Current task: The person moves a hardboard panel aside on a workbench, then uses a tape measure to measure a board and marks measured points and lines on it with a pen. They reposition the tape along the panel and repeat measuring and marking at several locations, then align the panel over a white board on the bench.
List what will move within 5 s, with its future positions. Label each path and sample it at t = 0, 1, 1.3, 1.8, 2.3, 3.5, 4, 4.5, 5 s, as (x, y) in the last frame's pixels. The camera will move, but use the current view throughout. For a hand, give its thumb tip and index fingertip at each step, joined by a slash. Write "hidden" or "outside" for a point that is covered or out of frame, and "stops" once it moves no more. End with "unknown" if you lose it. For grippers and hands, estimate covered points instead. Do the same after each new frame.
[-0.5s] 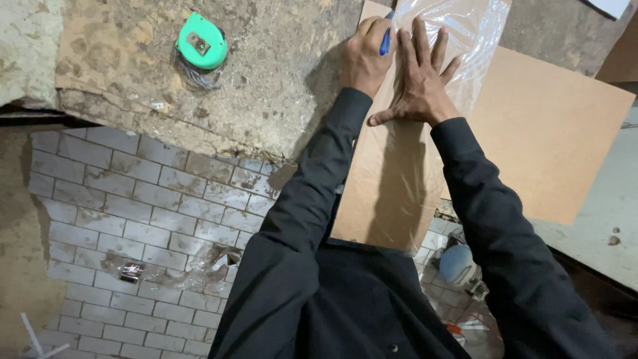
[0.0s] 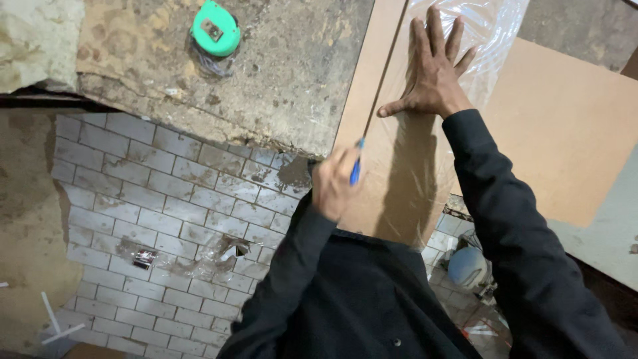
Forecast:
plastic-wrapped long hardboard panel: (427, 100) (437, 107) (519, 61) outside outside outside stops
tan rectangular hardboard panel: (533, 122) (533, 122) (533, 122) (533, 122) (533, 122) (564, 146) outside outside outside
blue pen: (356, 168) (359, 202) (357, 223) (280, 164) (19, 24) (318, 140) (440, 159) (504, 156) (522, 101)
left hand: (361, 162)/(354, 150) (376, 203)/(366, 188) (381, 221)/(360, 206) (311, 147)/(294, 160) outside (332, 134)/(323, 121) (463, 158)/(448, 142) (532, 153)/(519, 126) (554, 88)/(525, 64)
right hand: (382, 118)/(420, 22) (454, 133)/(501, 110) (487, 152)/(493, 146) (441, 153)/(494, 114) (461, 207)/(478, 194) (592, 199)/(601, 186) outside outside outside

